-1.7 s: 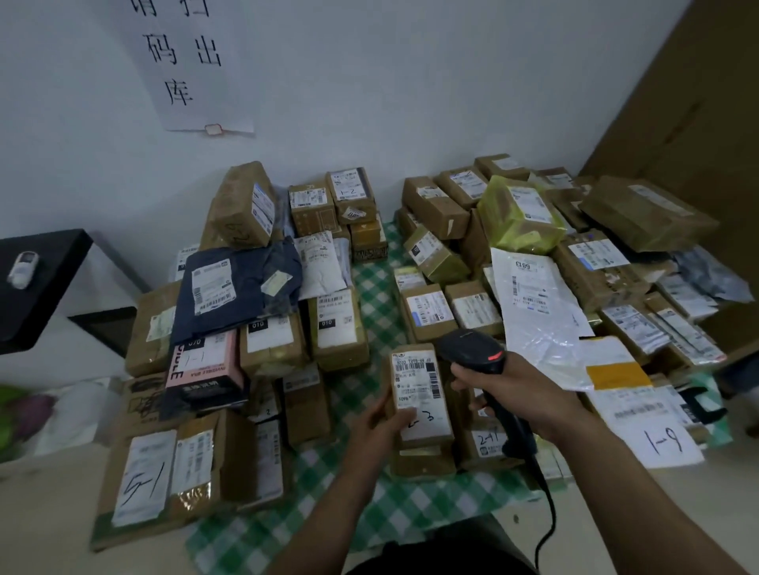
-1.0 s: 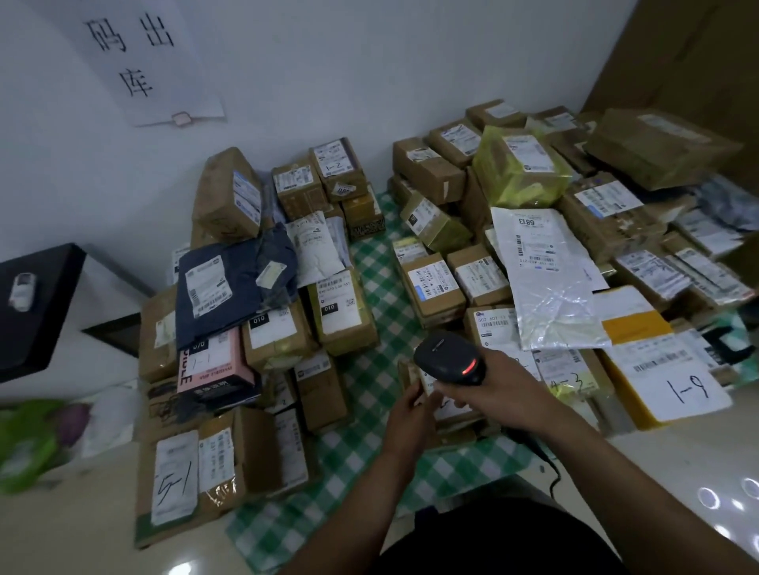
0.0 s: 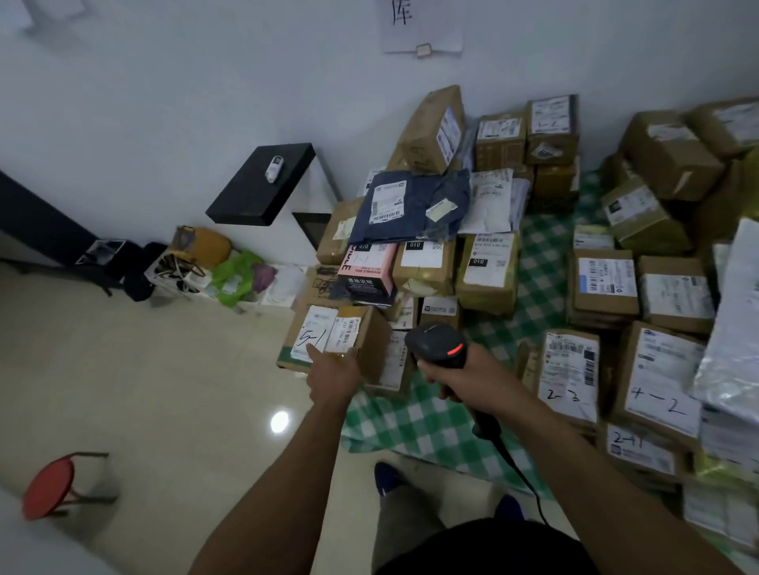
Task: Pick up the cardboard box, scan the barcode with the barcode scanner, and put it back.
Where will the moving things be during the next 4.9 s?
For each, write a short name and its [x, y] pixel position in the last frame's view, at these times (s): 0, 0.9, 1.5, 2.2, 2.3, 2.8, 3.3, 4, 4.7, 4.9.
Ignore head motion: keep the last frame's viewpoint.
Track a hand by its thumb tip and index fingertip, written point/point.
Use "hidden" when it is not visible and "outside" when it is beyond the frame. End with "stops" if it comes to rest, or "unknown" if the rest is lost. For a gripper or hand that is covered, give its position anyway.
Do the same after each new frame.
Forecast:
black barcode scanner: [438, 346] [485, 347] [479, 360] [478, 366] [479, 367] [560, 339] [651, 292] [672, 152] [652, 152] [649, 156]
small box with orange tape: [359, 338] [402, 350] [401, 332] [396, 333] [398, 335] [472, 327] [568, 262] [593, 194] [604, 214] [603, 213]
left hand: [355, 347]/[314, 344] [409, 382]/[373, 365] [410, 365]/[359, 326] [407, 366]/[356, 328] [408, 366]/[358, 329] [474, 363]/[447, 340] [562, 293]/[540, 287] [587, 202]/[570, 208] [607, 214]/[606, 207] [585, 154]/[565, 155]
right hand: [418, 364]/[422, 358] [459, 361]/[465, 340] [458, 380]/[461, 367] [459, 387]/[460, 372] [460, 388]/[460, 368] [528, 348]/[531, 338] [609, 301]/[617, 290] [638, 159]/[644, 157] [624, 157]/[624, 170] [622, 161]/[621, 172]

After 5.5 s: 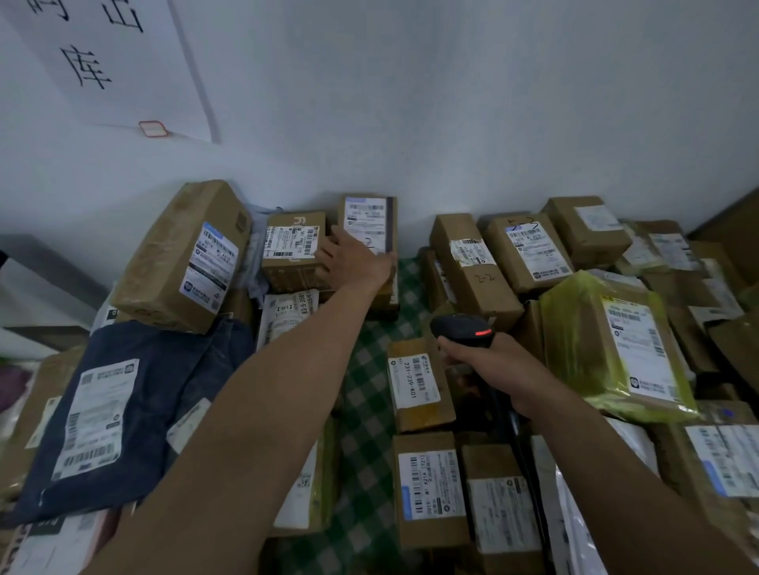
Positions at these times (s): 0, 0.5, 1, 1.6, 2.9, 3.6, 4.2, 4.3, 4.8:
black barcode scanner: [464, 332] [474, 333] [505, 323] [518, 345] [512, 330] [483, 334] [490, 335] [491, 336] [502, 337]
box marked 1-2 with dark tape stripe: [368, 231] [407, 245] [416, 267] [419, 274] [512, 246] stops
narrow taped box with blue-edged label: [371, 293] [371, 293] [371, 293] [371, 293] [371, 293] [381, 259] [403, 261] [401, 260] [416, 262]
left hand: [397, 254]/[333, 228] [401, 279]/[369, 259] [411, 303]/[379, 257] [419, 313]/[389, 265] [481, 270]/[477, 244] [403, 292]/[367, 270] [407, 295]/[374, 269] [406, 295]/[386, 269] [383, 294]/[374, 268]
right hand: [439, 341]/[437, 348] [450, 340]/[447, 347] [477, 330]/[473, 339] [485, 355]/[480, 363] [485, 338]/[481, 335] [462, 342]/[458, 342] [468, 343]/[466, 344] [469, 343]/[466, 343] [475, 347]/[473, 346]

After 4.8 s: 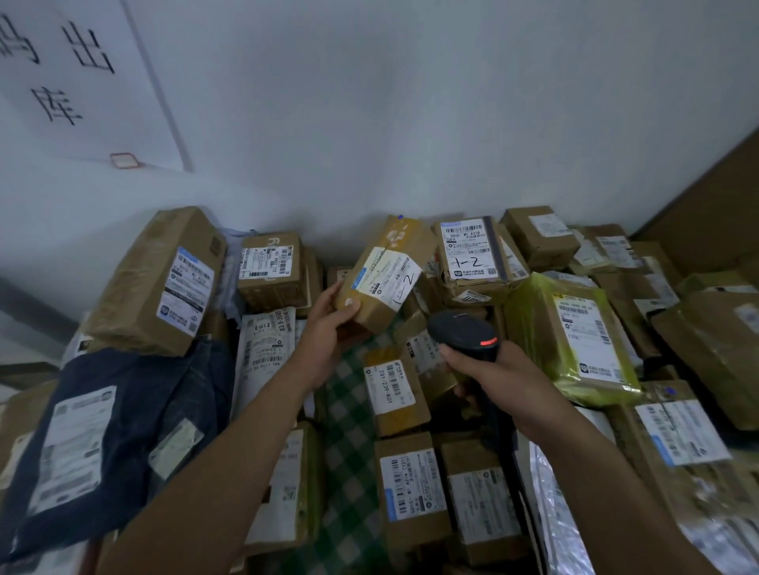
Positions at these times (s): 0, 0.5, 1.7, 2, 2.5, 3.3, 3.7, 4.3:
black barcode scanner: [465, 336] [465, 373] [502, 393] [508, 392] [459, 365] [459, 350] [473, 350] [438, 413]
narrow taped box with blue-edged label: [387, 274] [389, 320] [434, 397] [468, 405] [460, 393] stops
printed cardboard box marked 3-2: [339, 280] [339, 280] [339, 280] [339, 280] [339, 280] [365, 289] [360, 277] [380, 411]
left hand: [356, 305]/[347, 282] [339, 312]/[345, 305] [446, 416]/[406, 375] [449, 422]/[455, 429] [363, 329]/[354, 314] [389, 315]/[342, 284] [374, 319]/[334, 257] [427, 476]/[342, 386]
right hand: [441, 347]/[440, 347] [433, 400]/[436, 381] [469, 408]/[472, 409] [475, 407]/[477, 402] [436, 379]/[438, 373] [441, 364]/[445, 377] [447, 358]/[446, 350] [409, 427]/[413, 412]

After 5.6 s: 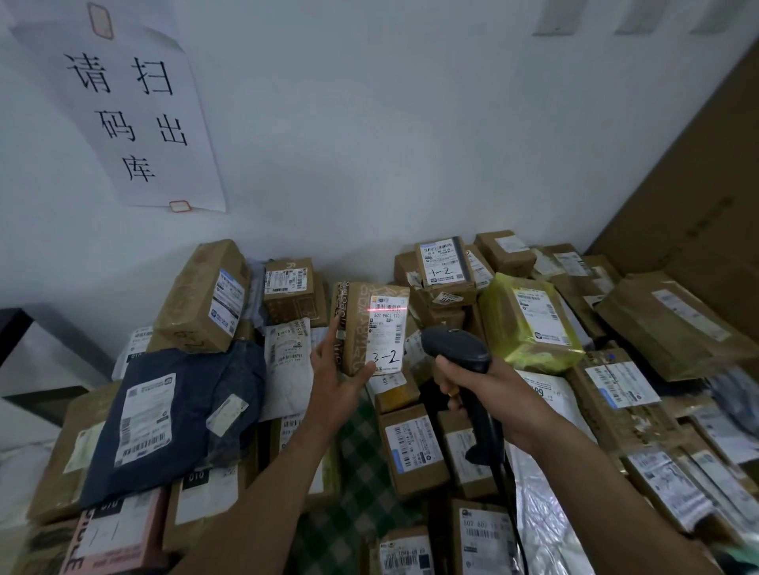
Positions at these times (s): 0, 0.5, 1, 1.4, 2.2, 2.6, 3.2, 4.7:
black barcode scanner: [458, 350] [459, 343] [431, 345] [428, 345] [447, 360] [448, 371] [473, 448] [427, 561]
printed cardboard box marked 3-2: [371, 328] [356, 305] [371, 298] [377, 309] stops
left hand: [375, 363]/[339, 315] [359, 338]/[322, 305] [373, 310]/[347, 300] [375, 324]/[376, 319] [413, 375]/[375, 365] [400, 391]/[380, 388] [421, 433]/[379, 401] [332, 470]/[301, 436]
right hand: [437, 360]/[430, 361] [439, 353]/[435, 353] [416, 358]/[416, 356] [414, 358]/[414, 356] [428, 374]/[429, 369] [429, 388]/[431, 386] [451, 466]/[453, 460] outside/[405, 564]

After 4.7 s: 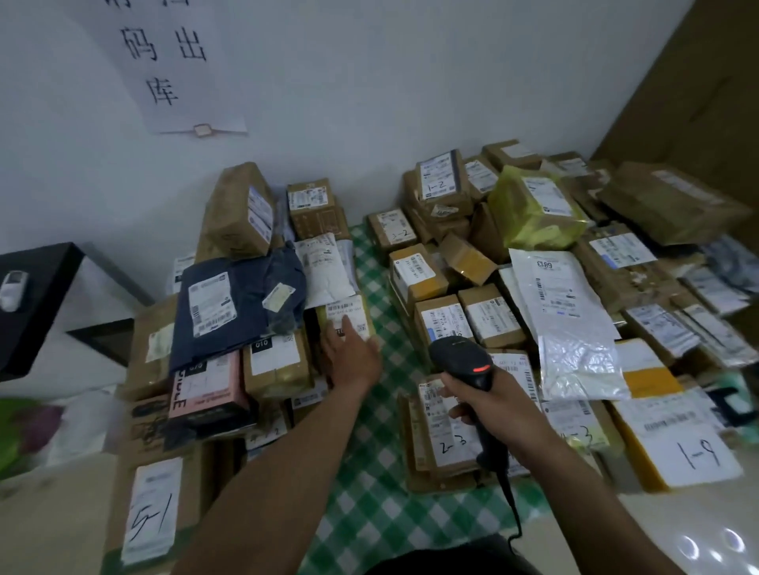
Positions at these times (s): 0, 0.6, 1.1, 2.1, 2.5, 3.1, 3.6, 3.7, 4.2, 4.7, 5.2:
black barcode scanner: [463, 362] [443, 353] [440, 360] [428, 366] [477, 328] [488, 317] [433, 342] [428, 344] [432, 348] stops
yellow-taped box with 010 label: [346, 324] [353, 341] [367, 353] [368, 355] [426, 293] [474, 299] stops
small brown box with white label: hidden hidden hidden hidden [342, 349] [342, 349] [342, 346] [343, 345] [362, 343] [378, 354] [347, 338]
left hand: [372, 337]/[342, 316] [387, 361]/[326, 353] [398, 379]/[325, 346] [400, 383]/[326, 354] [442, 317]/[401, 285] [452, 308]/[460, 304] [372, 356]/[351, 340] [376, 356]/[357, 341] [386, 354]/[342, 344] [400, 373]/[364, 358] [364, 358]/[333, 343]
right hand: [442, 375]/[444, 369] [426, 368]/[428, 362] [422, 376]/[420, 367] [408, 380]/[405, 377] [457, 342]/[452, 341] [466, 329]/[463, 334] [415, 355]/[417, 349] [411, 358]/[411, 354] [415, 362]/[416, 357] stops

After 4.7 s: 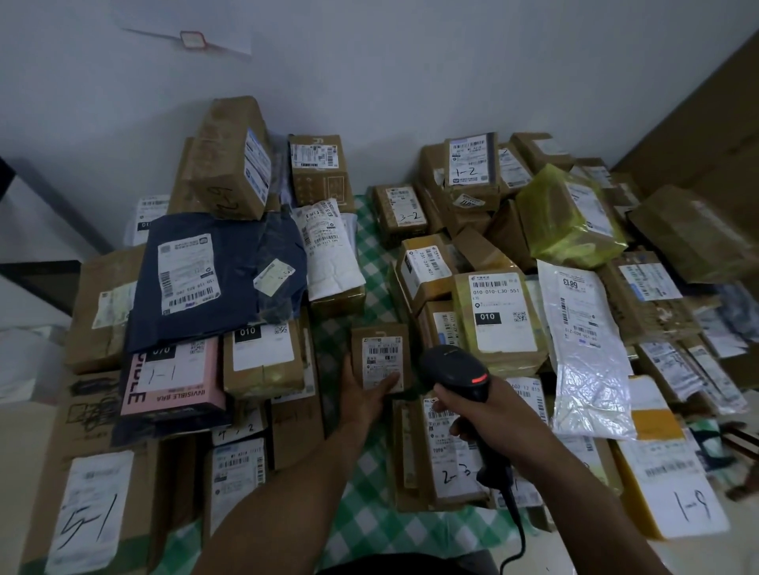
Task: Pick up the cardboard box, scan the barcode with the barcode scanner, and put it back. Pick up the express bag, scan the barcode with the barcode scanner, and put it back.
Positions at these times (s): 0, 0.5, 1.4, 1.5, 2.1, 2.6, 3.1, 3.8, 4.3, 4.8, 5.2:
black barcode scanner: [455, 372] [466, 378] [463, 397] [472, 376] [465, 157] [460, 182] [464, 182] [430, 236] [424, 256] [451, 255] [448, 289]
small brown box with white label: [381, 359] [362, 346] [375, 350] [382, 340] [406, 161] [406, 183] [418, 172] [414, 179] stops
white express bag: [327, 248] [327, 248] [327, 248] [327, 248] [327, 248] [327, 248] [327, 248] [326, 247] [328, 241] [364, 246] [397, 276]
left hand: [397, 378]/[357, 354] [368, 365]/[331, 339] [379, 368]/[344, 339] [383, 359]/[361, 331] [404, 178]/[388, 158] [401, 190]/[395, 188] [402, 187]/[402, 186] [332, 262]/[313, 250] [341, 281]/[328, 250] [377, 305]/[336, 266] [403, 349]/[372, 297]
right hand: [436, 389]/[435, 383] [445, 397]/[444, 383] [442, 414]/[441, 414] [450, 391]/[454, 405] [442, 167]/[436, 177] [441, 184]/[440, 198] [448, 183]/[445, 199] [408, 249]/[409, 260] [406, 267]/[403, 275] [429, 267]/[431, 255] [423, 309]/[420, 295]

